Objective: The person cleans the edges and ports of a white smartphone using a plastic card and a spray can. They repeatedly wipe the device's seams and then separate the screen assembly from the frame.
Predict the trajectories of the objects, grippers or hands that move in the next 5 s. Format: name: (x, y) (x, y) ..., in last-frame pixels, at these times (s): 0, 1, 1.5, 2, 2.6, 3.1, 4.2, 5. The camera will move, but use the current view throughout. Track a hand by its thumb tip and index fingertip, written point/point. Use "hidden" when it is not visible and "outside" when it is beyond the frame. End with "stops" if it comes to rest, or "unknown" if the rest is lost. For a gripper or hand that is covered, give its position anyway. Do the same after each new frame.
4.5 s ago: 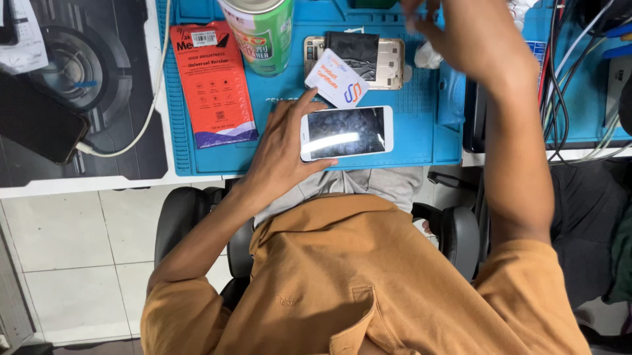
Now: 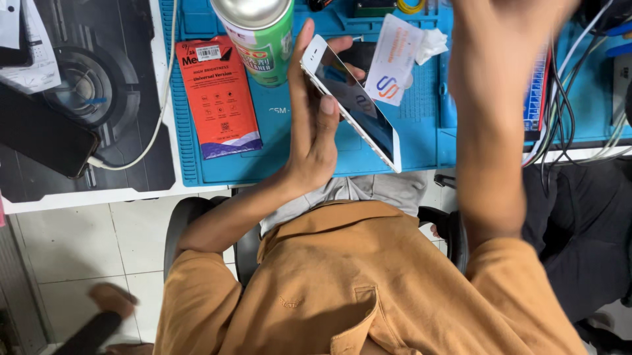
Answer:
white smartphone: (352, 103) (341, 111) (341, 106) (337, 108) (340, 123) (338, 121) (336, 113) (340, 108)
white plastic card with logo: (393, 60) (391, 47) (390, 46) (382, 44) (405, 50) (397, 47) (380, 42) (383, 46)
thin gray metal pry tool: hidden (426, 193) (425, 192) (415, 196) (400, 202) (386, 209) (379, 194) (371, 192)
left hand: (335, 105)/(306, 36) (327, 148)/(280, 57) (326, 147)/(281, 57) (327, 153)/(276, 66) (329, 177)/(286, 95) (329, 177)/(277, 99) (336, 162)/(280, 91) (344, 153)/(283, 78)

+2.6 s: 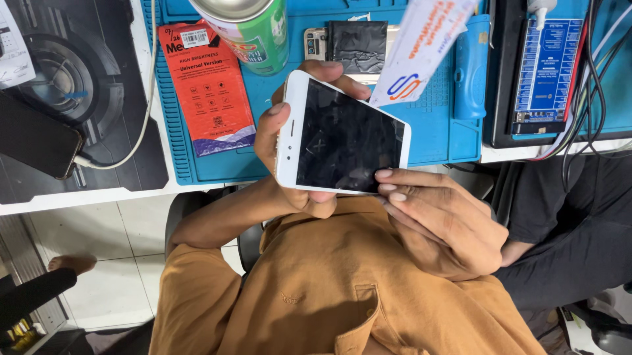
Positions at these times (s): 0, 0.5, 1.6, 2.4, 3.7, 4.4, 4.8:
white smartphone: (342, 136) (339, 134) (337, 124) (342, 118) (357, 112) (347, 107) (341, 107)
white plastic card with logo: (422, 51) (412, 47) (391, 40) (395, 44) (411, 45) (431, 43) (471, 39)
thin gray metal pry tool: (407, 222) (392, 228) (384, 211) (375, 204) (396, 199) (363, 199) (361, 201)
left hand: (328, 194)/(278, 107) (329, 193)/(267, 111) (337, 176)/(271, 102) (346, 167)/(275, 84) (340, 145)/(288, 55) (321, 135)/(287, 34) (315, 141)/(282, 34)
right hand: (378, 198)/(400, 187) (368, 202)/(393, 196) (362, 187)/(384, 179) (369, 177)/(380, 184) (431, 41)/outside (406, 72)/(415, 43) (428, 66)/(440, 51)

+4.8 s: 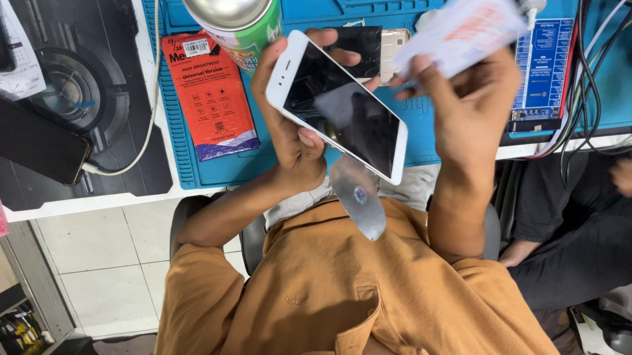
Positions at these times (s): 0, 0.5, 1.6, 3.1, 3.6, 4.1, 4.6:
white smartphone: (337, 106) (329, 106) (328, 125) (355, 101) (357, 122) (335, 161) (307, 185)
white plastic card with logo: (459, 39) (451, 186) (410, 223) (338, 83) (341, 84) (336, 96) (306, 117)
green spray can: (238, 32) (238, 32) (238, 32) (238, 32) (238, 32) (238, 32) (438, 10)
thin gray metal pry tool: (357, 196) (373, 187) (407, 180) (424, 14) hidden hidden hidden
left hand: (312, 139)/(280, 39) (322, 149)/(264, 62) (346, 164)/(260, 100) (332, 81)/(329, 29) (350, 107)/(384, 76) (331, 117)/(398, 118) (298, 128)/(371, 102)
right hand: (420, 67)/(431, 52) (404, 164)/(421, 164) (400, 185)/(439, 189) outside (365, 131)/(361, 14) (286, 0)/(301, 3) outside

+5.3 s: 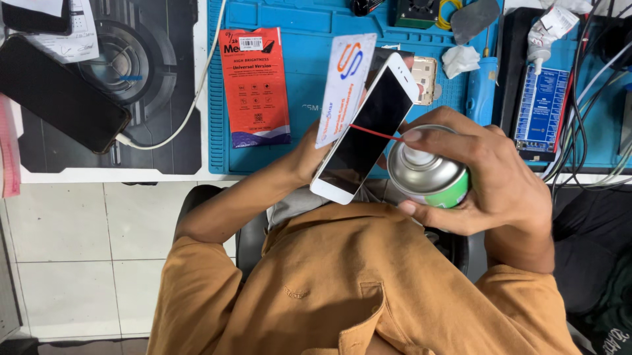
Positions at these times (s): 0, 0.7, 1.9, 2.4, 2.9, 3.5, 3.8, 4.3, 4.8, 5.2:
white smartphone: (366, 129) (367, 128) (356, 98) (354, 109) (363, 123) (362, 106) (356, 102) (311, 80) (319, 78) (351, 102)
white plastic card with logo: (345, 89) (341, 90) (384, 183) (383, 194) (374, 221) (406, 189) (395, 182) (378, 178) (378, 181) (389, 191)
green spray can: (430, 170) (454, 159) (484, 124) stops
left hand: (353, 112)/(390, 106) (353, 104)/(388, 74) (364, 137)/(326, 74) (365, 158)/(334, 107) (346, 134)/(347, 76) (379, 162)/(361, 98) (366, 144)/(351, 92) (310, 132)/(272, 58) (311, 134)/(280, 52) (351, 153)/(346, 94)
right hand: (405, 204)/(420, 137) (429, 181)/(466, 102) (380, 165)/(396, 147) (361, 168)/(377, 155) (359, 183)/(373, 172) (382, 164)/(379, 148) (369, 149)/(375, 141) (360, 152)/(369, 140) (352, 153)/(365, 137) (358, 172)/(371, 151)

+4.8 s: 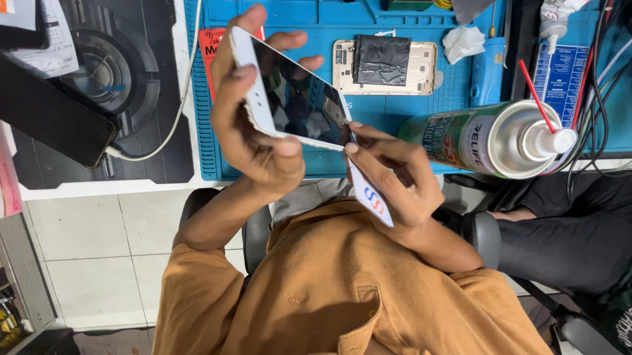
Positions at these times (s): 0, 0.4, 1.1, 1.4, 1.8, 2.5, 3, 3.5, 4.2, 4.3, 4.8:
white smartphone: (292, 94) (334, 113) (349, 127) (353, 120) (342, 116) (346, 137) (348, 148) (355, 157) stops
white plastic card with logo: (369, 193) (380, 205) (401, 225) (411, 201) (379, 190) (372, 207) (379, 211) (396, 210) (413, 203) (410, 202) (407, 199)
left hand: (289, 154)/(245, 68) (335, 171)/(324, 110) (348, 152)/(325, 84) (385, 185)/(364, 137) (361, 167)/(356, 107) (352, 166)/(359, 112) (358, 179)/(361, 124) (370, 184)/(372, 136) (380, 179)/(367, 145) (378, 178)/(363, 145) (377, 174)/(357, 148)
right hand: (342, 162)/(353, 146) (348, 182)/(360, 163) (349, 175)/(368, 174) (369, 159)/(386, 160) (342, 158)/(359, 156) (355, 176)/(364, 172) (357, 180)/(369, 173) (372, 185)/(377, 176) (375, 177)/(386, 174) (376, 178)/(386, 169) (382, 182)/(390, 177)

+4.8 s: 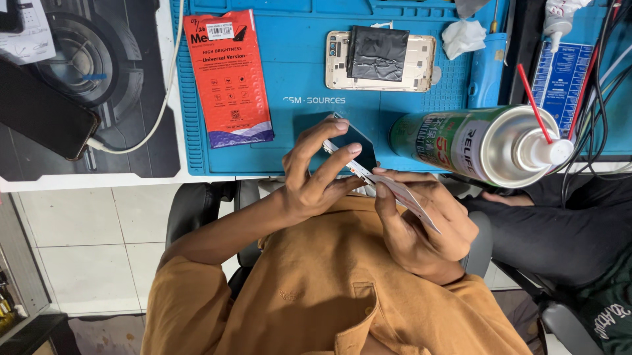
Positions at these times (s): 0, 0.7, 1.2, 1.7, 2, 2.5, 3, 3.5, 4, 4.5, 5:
white smartphone: (354, 153) (353, 148) (353, 143) (349, 134) (348, 133) (315, 139) (298, 161) (319, 140) (324, 142) (323, 132) (307, 137)
white plastic card with logo: (407, 201) (359, 221) (351, 222) (345, 200) (343, 199) (250, 98) (333, 70) (350, 105) (347, 110) (352, 121) (338, 88)
left hand: (376, 172)/(356, 145) (365, 175)/(352, 145) (365, 177)/(352, 143) (360, 172)/(347, 119) (361, 170)/(349, 117) (319, 178)/(313, 55) (284, 140)/(319, 114) (306, 156)/(351, 101) (318, 156)/(347, 109) (313, 146)/(344, 95) (341, 176)/(297, 136)
right hand: (381, 182)/(390, 177) (360, 193)/(372, 183) (347, 193)/(361, 186) (336, 184)/(352, 169) (333, 183)/(350, 168) (317, 182)/(337, 142) (304, 162)/(335, 115) (305, 151)/(334, 120) (320, 160)/(345, 137) (330, 142)/(356, 128) (331, 114)/(337, 98)

